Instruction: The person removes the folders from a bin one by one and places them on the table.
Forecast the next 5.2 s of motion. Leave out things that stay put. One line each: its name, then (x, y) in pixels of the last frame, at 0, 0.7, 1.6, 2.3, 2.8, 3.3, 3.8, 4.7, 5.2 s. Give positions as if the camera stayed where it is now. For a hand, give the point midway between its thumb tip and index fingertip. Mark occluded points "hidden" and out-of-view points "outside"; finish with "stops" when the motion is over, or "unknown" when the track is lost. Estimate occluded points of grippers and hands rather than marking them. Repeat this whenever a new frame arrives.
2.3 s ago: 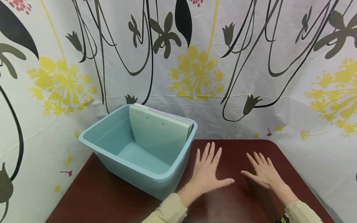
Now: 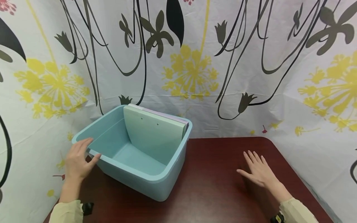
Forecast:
right hand: (245, 162) (245, 158) (236, 146) (223, 136) (210, 131) (201, 126) (189, 124) (179, 127) (174, 129)

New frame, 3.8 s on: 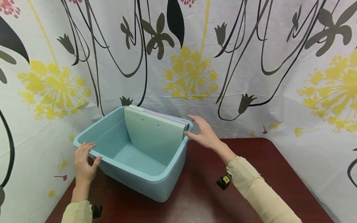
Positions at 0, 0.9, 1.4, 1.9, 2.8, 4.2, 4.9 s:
mint green folder: (153, 136) (153, 137) (152, 138) (151, 138) (152, 136) (161, 105) (175, 90)
right hand: (189, 125) (179, 127) (174, 129) (171, 130) (176, 125) (196, 105) (217, 99)

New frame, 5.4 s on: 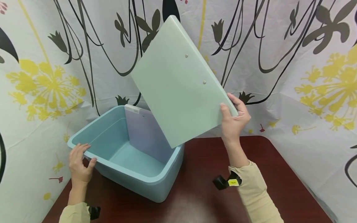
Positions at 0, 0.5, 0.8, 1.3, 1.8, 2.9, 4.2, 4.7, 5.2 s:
mint green folder: (180, 83) (197, 77) (208, 77) (226, 84) (235, 99) (230, 125) (220, 147) (218, 152) (215, 158)
right hand: (228, 98) (250, 100) (262, 103) (279, 109) (286, 119) (274, 140) (260, 156) (255, 162) (251, 166)

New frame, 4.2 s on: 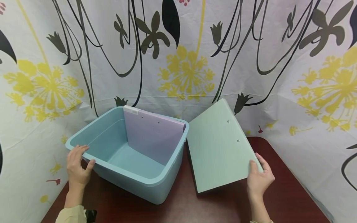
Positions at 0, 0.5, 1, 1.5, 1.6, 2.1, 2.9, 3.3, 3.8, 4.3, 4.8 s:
mint green folder: (219, 147) (218, 152) (214, 158) (211, 160) (210, 160) (209, 163) (207, 165) (207, 166) (207, 167) (209, 170) (209, 170)
right hand: (258, 156) (254, 162) (249, 167) (246, 170) (245, 170) (243, 173) (242, 178) (242, 179) (244, 180) (247, 172) (247, 161)

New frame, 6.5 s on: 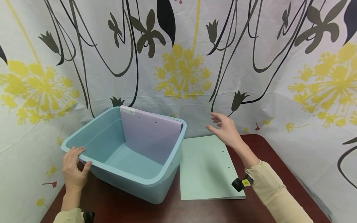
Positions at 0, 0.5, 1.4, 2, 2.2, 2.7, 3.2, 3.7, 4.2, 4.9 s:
lavender folder: (149, 136) (149, 136) (149, 136) (149, 135) (149, 135) (149, 135) (149, 135) (149, 129) (149, 117) (154, 97)
right hand: (211, 120) (199, 117) (181, 120) (172, 122) (171, 122) (170, 123) (169, 124) (171, 119) (176, 112) (188, 103)

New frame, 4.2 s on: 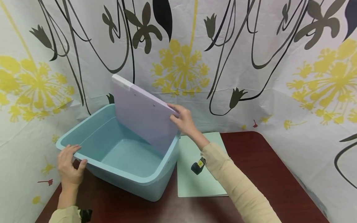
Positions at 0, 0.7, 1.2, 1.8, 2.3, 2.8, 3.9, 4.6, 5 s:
lavender folder: (146, 115) (150, 94) (151, 79) (169, 67) (193, 68) (216, 77) (236, 105) (248, 136) (252, 146)
right hand: (173, 110) (185, 101) (194, 98) (218, 99) (240, 101) (261, 111) (279, 130) (288, 150) (290, 156)

